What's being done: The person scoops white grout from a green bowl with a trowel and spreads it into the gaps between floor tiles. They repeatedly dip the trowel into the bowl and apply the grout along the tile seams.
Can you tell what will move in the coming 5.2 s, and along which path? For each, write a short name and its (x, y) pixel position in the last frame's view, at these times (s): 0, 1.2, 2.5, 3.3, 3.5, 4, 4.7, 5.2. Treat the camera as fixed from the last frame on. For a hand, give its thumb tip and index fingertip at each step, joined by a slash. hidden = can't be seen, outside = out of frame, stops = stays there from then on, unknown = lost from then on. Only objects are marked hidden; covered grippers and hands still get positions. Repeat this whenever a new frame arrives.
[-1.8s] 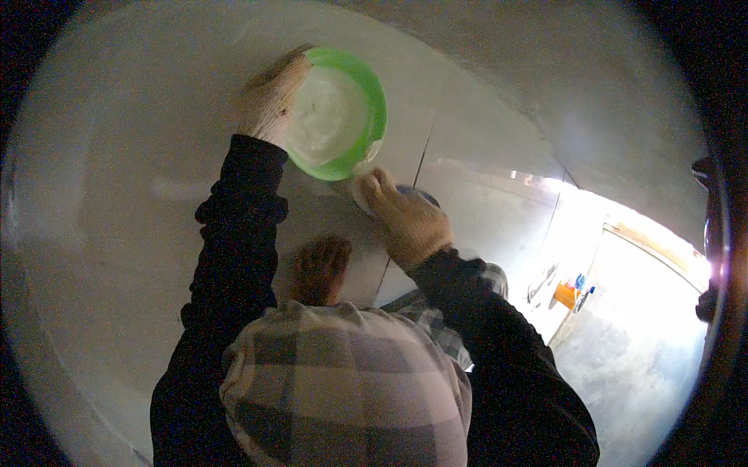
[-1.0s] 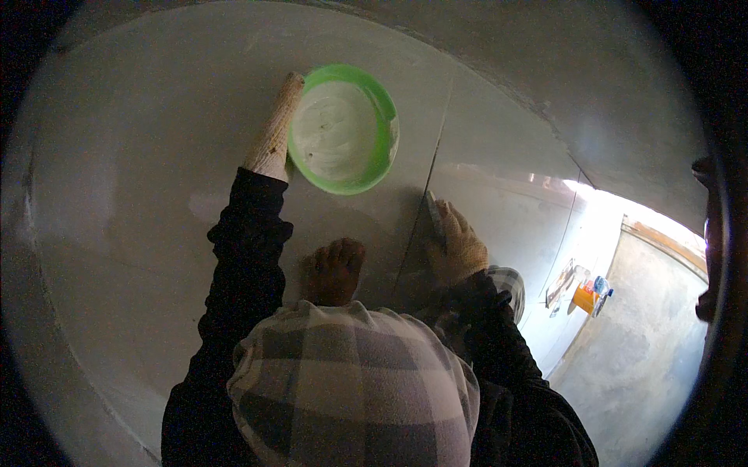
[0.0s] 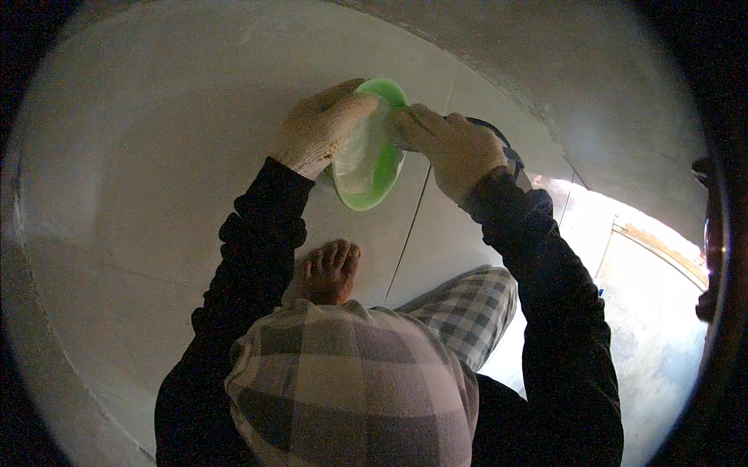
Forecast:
green plastic bowl: (367, 145) (304, 124) (346, 136) (302, 117) stops
dark sandal-shaped grout trowel: (473, 138) (461, 215) (378, 182) (487, 174) (491, 168) (481, 152) (461, 210) (464, 205)
left hand: (362, 113)/(368, 101) (269, 110)/(262, 89) (333, 117)/(323, 90) (246, 115)/(252, 104) (248, 118)/(250, 107) (271, 129)/(245, 107) (263, 121)/(255, 102) (257, 117)/(244, 100)
right hand: (440, 147)/(403, 115) (461, 183)/(461, 169) (349, 183)/(337, 170) (465, 135)/(468, 125) (464, 129)/(463, 120) (466, 143)/(464, 129) (453, 174)/(458, 154) (464, 201)/(434, 176)

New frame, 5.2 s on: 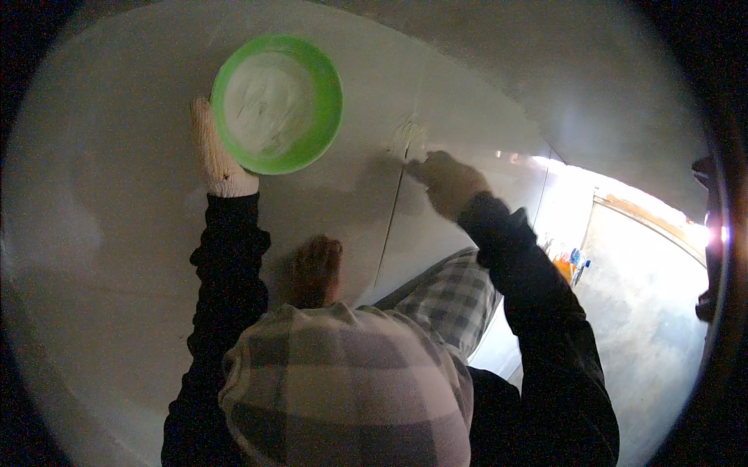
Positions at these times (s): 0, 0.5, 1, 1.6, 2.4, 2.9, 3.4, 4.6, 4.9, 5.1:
green plastic bowl: (277, 105) (273, 106) (279, 105) (277, 108) (305, 93) (330, 101) (334, 98) (304, 99) stops
dark sandal-shaped grout trowel: (442, 183) (431, 144) (458, 131) (422, 129) (373, 187) (367, 111) (388, 182) (431, 195) (459, 175) (451, 128)
left hand: (231, 112)/(217, 97) (221, 110)/(223, 97) (219, 110)/(233, 99) (202, 116)/(223, 97) (271, 61)/(266, 49) (330, 60)/(328, 44) (330, 69)/(324, 50) (267, 81)/(261, 67) (261, 85)/(255, 69) (260, 84)/(252, 70)
right hand: (441, 180)/(410, 157) (441, 157)/(397, 132) (446, 129)/(438, 116) (409, 141)/(401, 124) (367, 194)/(348, 161) (376, 119)/(362, 106) (355, 170)/(342, 160) (423, 187)/(434, 178) (449, 130)/(459, 131) (437, 126)/(436, 106)

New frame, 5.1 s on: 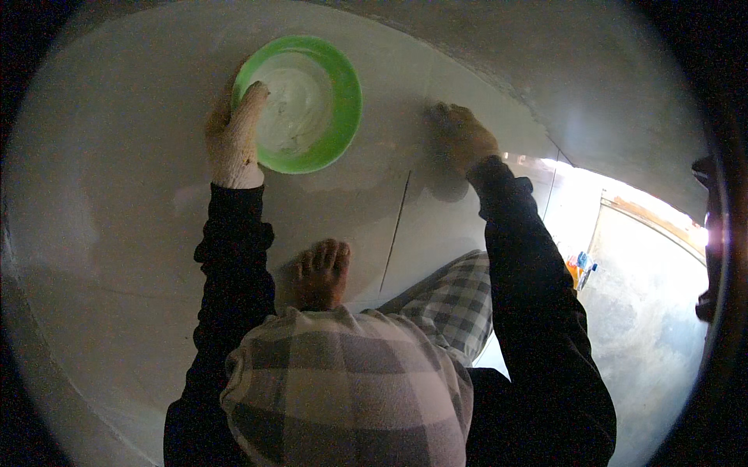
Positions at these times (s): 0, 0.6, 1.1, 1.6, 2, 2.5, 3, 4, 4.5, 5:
green plastic bowl: (297, 104) (291, 107) (312, 107) (319, 110) (330, 110) (347, 117) (353, 127) (334, 129) stops
dark sandal-shaped grout trowel: (456, 131) (465, 141) (436, 216) (408, 179) (383, 226) (396, 153) (398, 223) (438, 225) (420, 222) (412, 199)
left hand: (255, 88)/(248, 73) (234, 95)/(238, 82) (238, 95)/(255, 82) (287, 78)/(290, 71) (307, 77)/(306, 60) (356, 78)/(347, 60) (367, 97)/(360, 70) (318, 96)/(318, 75) (311, 99)/(318, 82) (299, 106)/(307, 85)
right hand: (441, 128)/(441, 108) (441, 99)/(436, 92) (416, 215)/(403, 205) (400, 164)/(400, 135) (382, 235)/(363, 203) (364, 141)/(359, 133) (398, 216)/(379, 193) (430, 212)/(428, 184) (417, 226)/(403, 204) (407, 199)/(406, 171)

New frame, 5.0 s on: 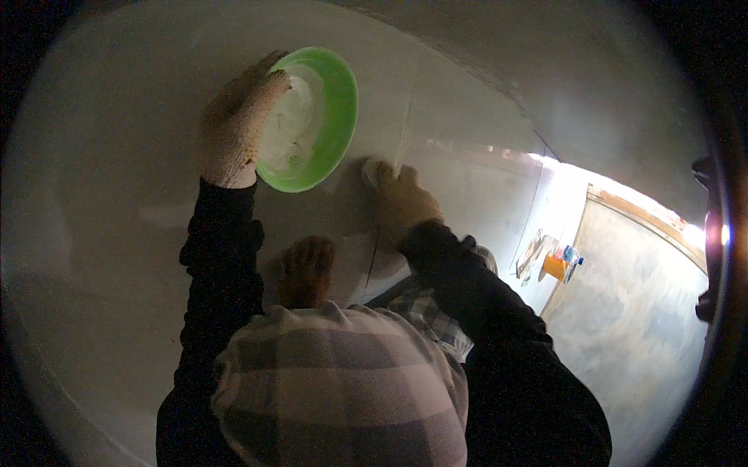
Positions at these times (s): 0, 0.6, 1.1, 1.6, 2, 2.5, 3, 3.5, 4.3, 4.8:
green plastic bowl: (304, 119) (315, 126) (321, 127) (325, 129) (324, 119) (301, 127) (297, 135) (295, 147) (344, 140) (314, 106)
dark sandal-shaped grout trowel: (392, 193) (441, 69) (425, 247) (396, 178) (385, 246) (451, 85) (414, 230) (449, 186) (398, 193) (441, 205)
left hand: (273, 99)/(281, 77) (272, 112)/(271, 82) (274, 93)/(283, 82) (298, 82)/(297, 68) (297, 87)/(289, 65) (240, 110)/(247, 103) (234, 114)/(249, 101) (256, 104)/(259, 94) (327, 103)/(335, 74) (293, 83)/(280, 56)
right hand: (387, 192)/(386, 164) (440, 65)/(428, 54) (419, 252)/(407, 232) (385, 170)/(384, 132) (392, 256)/(377, 223) (454, 93)/(434, 62) (398, 243)/(382, 214) (432, 159)/(404, 126) (398, 199)/(366, 181) (422, 170)/(417, 148)

